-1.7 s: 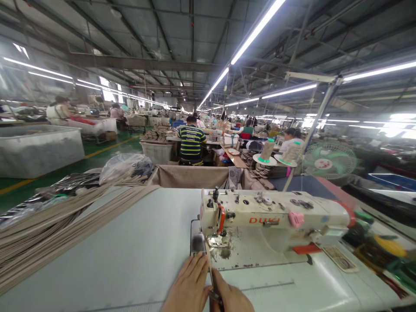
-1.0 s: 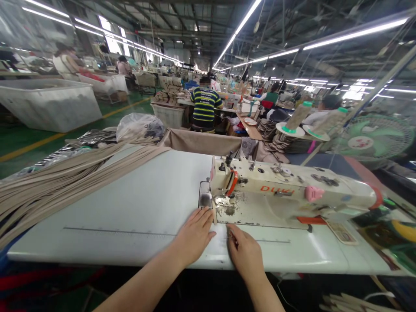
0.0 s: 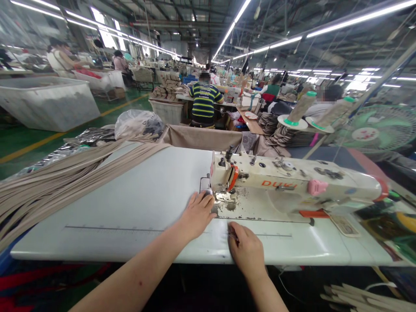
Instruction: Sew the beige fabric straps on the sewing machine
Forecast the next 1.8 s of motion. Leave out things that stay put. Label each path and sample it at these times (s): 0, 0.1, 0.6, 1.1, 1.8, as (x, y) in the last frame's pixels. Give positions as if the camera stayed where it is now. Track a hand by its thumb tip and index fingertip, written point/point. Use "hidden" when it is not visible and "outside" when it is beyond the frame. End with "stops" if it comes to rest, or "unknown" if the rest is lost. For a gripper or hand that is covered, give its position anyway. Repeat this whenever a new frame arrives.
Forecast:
beige fabric strap: (212, 193) (212, 193) (207, 178) (202, 164) (193, 172)
left hand: (214, 213)/(216, 199) (214, 212)/(216, 199) (211, 189)/(218, 188) (211, 192)/(214, 190) (208, 199)/(210, 200)

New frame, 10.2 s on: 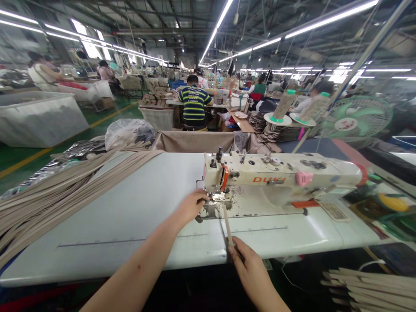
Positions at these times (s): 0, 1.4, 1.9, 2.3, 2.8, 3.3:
beige fabric strap: hidden hidden hidden (201, 167) (180, 173) (166, 180)
beige fabric strap: (228, 231) (213, 210) (214, 211) (215, 214) (210, 206) (210, 206)
small metal thread snips: (238, 253) (219, 226) (218, 225) (223, 223) (199, 216) (188, 209)
left hand: (202, 201)/(209, 200) (208, 184)/(211, 179) (207, 184)/(210, 177) (202, 178)/(203, 179) (185, 193)/(184, 195) (172, 209)/(170, 208)
right hand: (230, 245)/(226, 238) (215, 226)/(213, 214) (215, 225)/(212, 213) (218, 223)/(217, 211) (199, 214)/(196, 220) (187, 205)/(184, 215)

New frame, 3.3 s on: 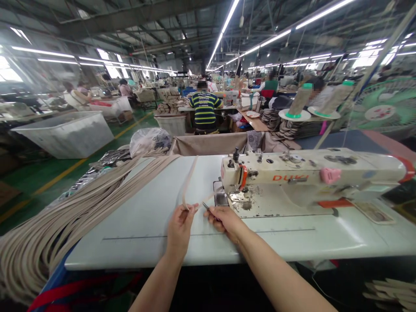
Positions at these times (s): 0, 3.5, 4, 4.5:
beige fabric strap: (230, 203) hidden hidden (236, 219)

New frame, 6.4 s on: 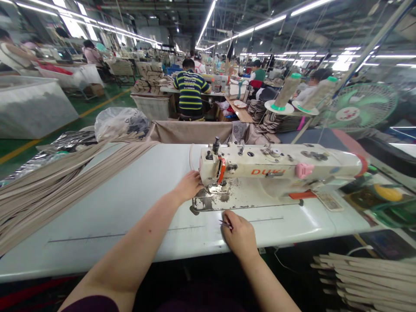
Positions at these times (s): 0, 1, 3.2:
beige fabric strap: hidden (184, 167) (207, 227)
right hand: (230, 223)/(224, 218) (229, 223)/(223, 219) (347, 279)/(358, 289)

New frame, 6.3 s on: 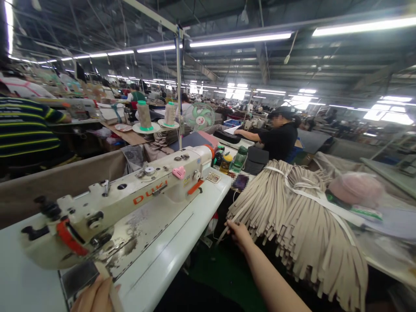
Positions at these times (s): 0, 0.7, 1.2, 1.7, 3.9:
beige fabric strap: hidden (113, 283) (97, 272) (90, 265) (71, 248)
beige fabric strap: (229, 226) (222, 221) (216, 209) (194, 220) (106, 279)
small metal thread snips: hidden hidden (222, 210) (203, 228) (122, 282)
right hand: (226, 218)/(225, 223) (220, 212)/(222, 215) (210, 211)/(213, 211) (186, 233)/(191, 233) (115, 289)/(107, 276)

